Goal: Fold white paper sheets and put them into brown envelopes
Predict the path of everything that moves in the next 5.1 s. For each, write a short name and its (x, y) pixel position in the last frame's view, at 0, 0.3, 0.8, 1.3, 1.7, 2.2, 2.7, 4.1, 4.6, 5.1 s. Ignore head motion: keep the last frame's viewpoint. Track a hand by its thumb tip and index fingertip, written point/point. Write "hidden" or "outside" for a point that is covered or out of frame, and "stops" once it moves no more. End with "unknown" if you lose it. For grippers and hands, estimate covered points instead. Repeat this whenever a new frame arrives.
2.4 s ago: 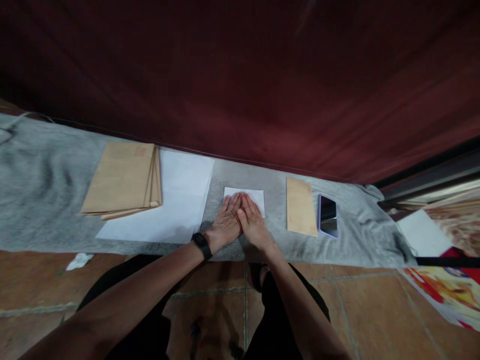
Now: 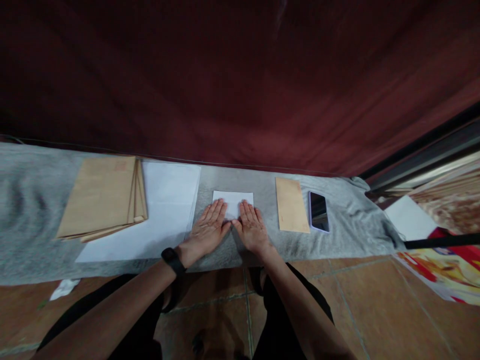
left hand: (228, 224)/(226, 206) (226, 226)/(220, 205) (225, 224)/(219, 204) (226, 224)/(230, 206) (229, 216)/(229, 202) (228, 212)/(232, 198) (230, 209)/(230, 196) (235, 224)/(239, 208) (240, 227)/(241, 210) (236, 218)/(239, 202)
right hand: (234, 222)/(240, 205) (241, 222)/(248, 206) (244, 220)/(253, 205) (235, 226)/(241, 209) (238, 212)/(241, 203) (230, 207)/(232, 196) (233, 206)/(241, 195) unknown

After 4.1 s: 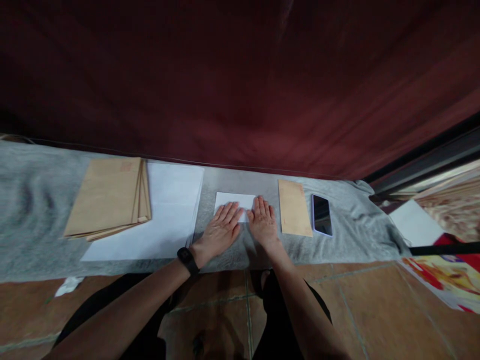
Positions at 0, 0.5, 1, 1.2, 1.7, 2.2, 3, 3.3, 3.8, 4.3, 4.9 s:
left hand: (238, 226)/(242, 210) (242, 229)/(244, 212) (239, 220)/(241, 204) (238, 217)/(240, 202) (233, 214)/(237, 199) (226, 212)/(226, 196) (238, 233)/(234, 212) (233, 232)/(234, 212) (233, 229)/(227, 207) (228, 222)/(220, 203) (235, 218)/(237, 202)

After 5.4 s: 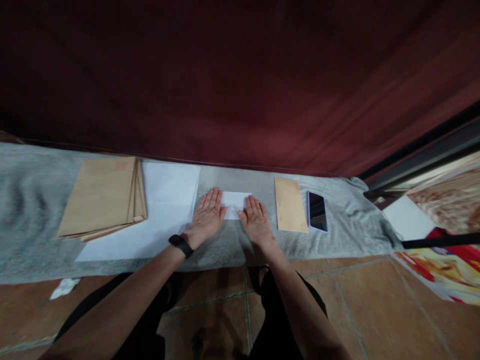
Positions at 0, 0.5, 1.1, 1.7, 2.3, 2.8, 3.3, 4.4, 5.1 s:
left hand: (224, 209)/(220, 193) (231, 213)/(231, 197) (233, 214)/(233, 199) (227, 212)/(222, 195) (224, 211)/(219, 195) (223, 211)/(219, 195) (224, 212)/(223, 197) (223, 220)/(225, 206) (223, 198)/(223, 195)
right hand: (240, 213)/(247, 199) (234, 207)/(237, 195) (232, 208)/(236, 196) (243, 208)/(249, 195) (249, 209)/(255, 194) (233, 228)/(237, 209) (242, 224)/(247, 206) (244, 221)/(250, 204) (255, 203)/(250, 205)

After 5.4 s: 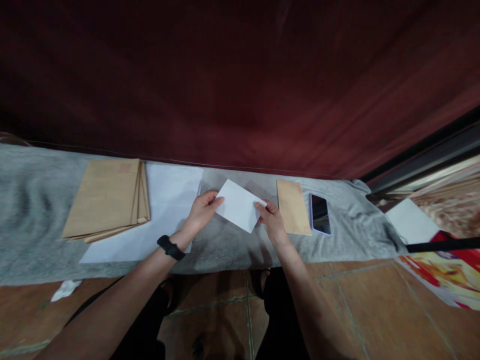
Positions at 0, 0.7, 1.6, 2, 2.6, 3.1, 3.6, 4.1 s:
folded white paper sheet: (240, 206) (244, 203) (238, 217) (238, 218) (235, 220) (235, 219) (240, 219) (241, 222)
left hand: (227, 199)/(225, 202) (227, 203)/(224, 201) (238, 223)/(241, 208) (243, 233)/(248, 216) (230, 228)/(232, 209) (226, 225)/(226, 207) (225, 224)/(227, 207) (236, 234)/(239, 217)
right hand: (257, 203)/(257, 208) (261, 203)/(263, 206) (266, 225)/(254, 223) (258, 219)/(249, 213) (253, 219)/(252, 204) (256, 217)/(257, 203) (255, 216)/(260, 207) (258, 216)/(259, 219)

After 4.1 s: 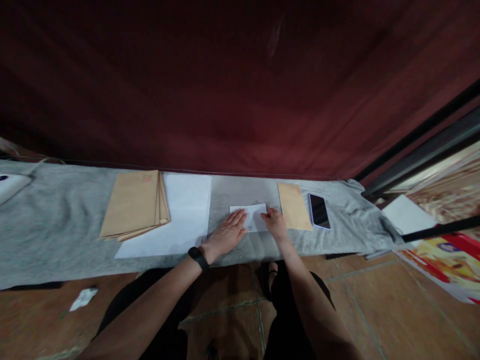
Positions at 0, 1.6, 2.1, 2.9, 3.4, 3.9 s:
brown envelope: (131, 202) (127, 200) (190, 184) (225, 194) (241, 197) (237, 218)
left hand: (245, 230)/(246, 216) (130, 218)/(100, 212) (190, 203)/(188, 200) (232, 212)/(228, 205) (247, 224)/(244, 226) (237, 234)/(246, 205)
right hand: (263, 215)/(264, 218) (239, 232)/(239, 218) (241, 217)/(238, 210) (251, 209)/(248, 207) (261, 211)/(259, 212) (261, 218)/(256, 218)

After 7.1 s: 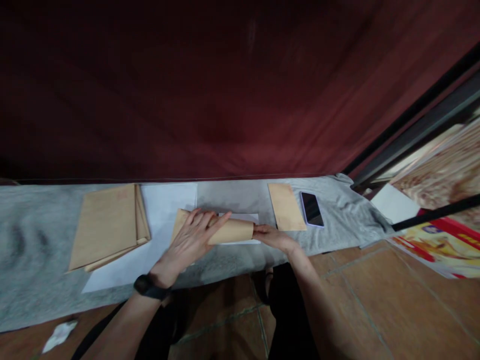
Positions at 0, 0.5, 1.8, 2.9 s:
folded white paper sheet: (240, 219) (242, 231) (255, 208) (254, 219)
brown envelope: (215, 229) (206, 227) (188, 224) (210, 221)
left hand: (209, 240)/(230, 216) (206, 237)/(213, 208) (192, 235)/(193, 203) (211, 235)/(216, 205)
right hand: (249, 239)/(241, 241) (256, 223)/(251, 221) (268, 208)/(265, 210) (252, 214)/(252, 217)

